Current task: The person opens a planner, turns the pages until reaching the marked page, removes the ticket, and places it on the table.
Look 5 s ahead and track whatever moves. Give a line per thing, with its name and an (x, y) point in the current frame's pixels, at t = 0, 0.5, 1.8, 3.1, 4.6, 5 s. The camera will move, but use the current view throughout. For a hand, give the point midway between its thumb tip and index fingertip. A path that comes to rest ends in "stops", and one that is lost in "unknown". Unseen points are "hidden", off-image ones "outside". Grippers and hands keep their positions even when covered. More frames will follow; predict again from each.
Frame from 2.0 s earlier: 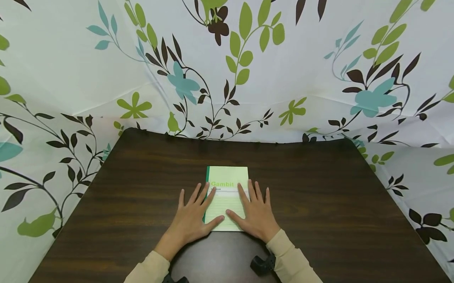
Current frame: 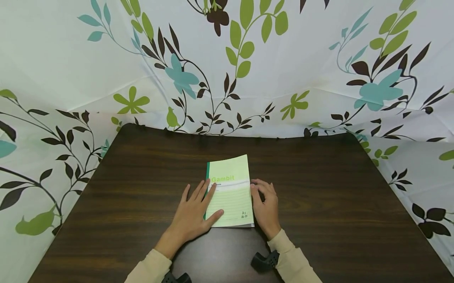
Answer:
light green notebook: (230, 193) (228, 192) (225, 190) (220, 191) (205, 192) (205, 192)
left hand: (216, 200) (192, 184) (170, 179) (134, 170) (196, 196) (197, 197)
right hand: (249, 190) (249, 184) (233, 187) (198, 200) (196, 212) (226, 191)

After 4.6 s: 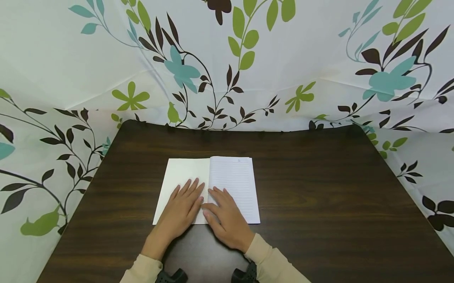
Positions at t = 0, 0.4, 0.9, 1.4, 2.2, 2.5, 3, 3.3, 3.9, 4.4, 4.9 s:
right hand: (201, 210) (231, 188) (241, 186) (223, 199) (229, 205) (239, 197) (236, 188) (220, 189) (198, 209) (200, 212) (228, 193)

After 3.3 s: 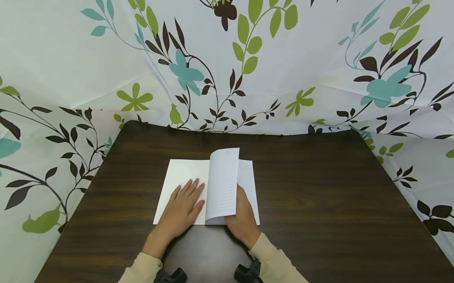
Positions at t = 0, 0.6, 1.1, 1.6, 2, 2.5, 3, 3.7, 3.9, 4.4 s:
left hand: (200, 195) (143, 173) (201, 189) (201, 195) unknown
right hand: (222, 189) (200, 209) (201, 212) (229, 193) (243, 189) (227, 198) (221, 206) (228, 207) (230, 208) (234, 206)

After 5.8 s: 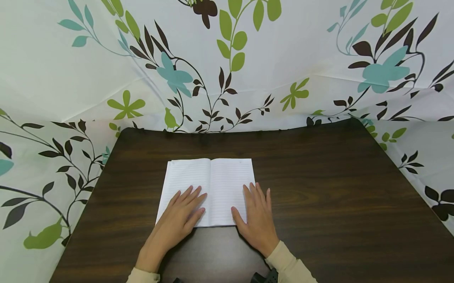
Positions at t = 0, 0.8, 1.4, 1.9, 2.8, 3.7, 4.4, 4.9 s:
right hand: (236, 199) (240, 197) (237, 199) (232, 202) (238, 199) (237, 201) (238, 199) (244, 175)

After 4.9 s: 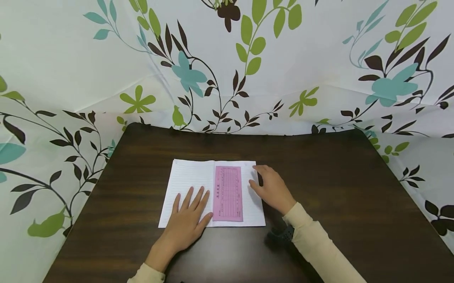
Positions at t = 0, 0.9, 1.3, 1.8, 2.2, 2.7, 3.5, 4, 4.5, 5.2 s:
pink paper ticket: (228, 193) (226, 196) (228, 197) (268, 186) (286, 188) (287, 191) stops
right hand: (250, 177) (234, 174) (236, 171) (275, 159) (291, 163) (290, 167) (234, 179) (222, 204) (236, 201) (238, 202)

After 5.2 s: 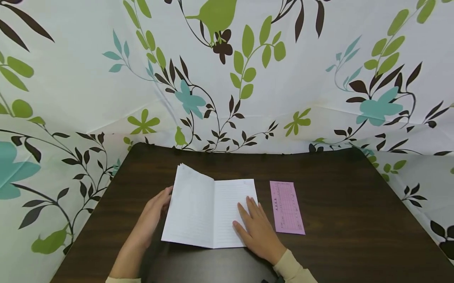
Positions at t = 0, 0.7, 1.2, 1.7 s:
light green notebook: (213, 210) (229, 211) (237, 210) (236, 211)
left hand: (166, 190) (201, 199) (222, 220) unknown
right hand: (235, 217) (248, 206) (262, 201) (251, 210)

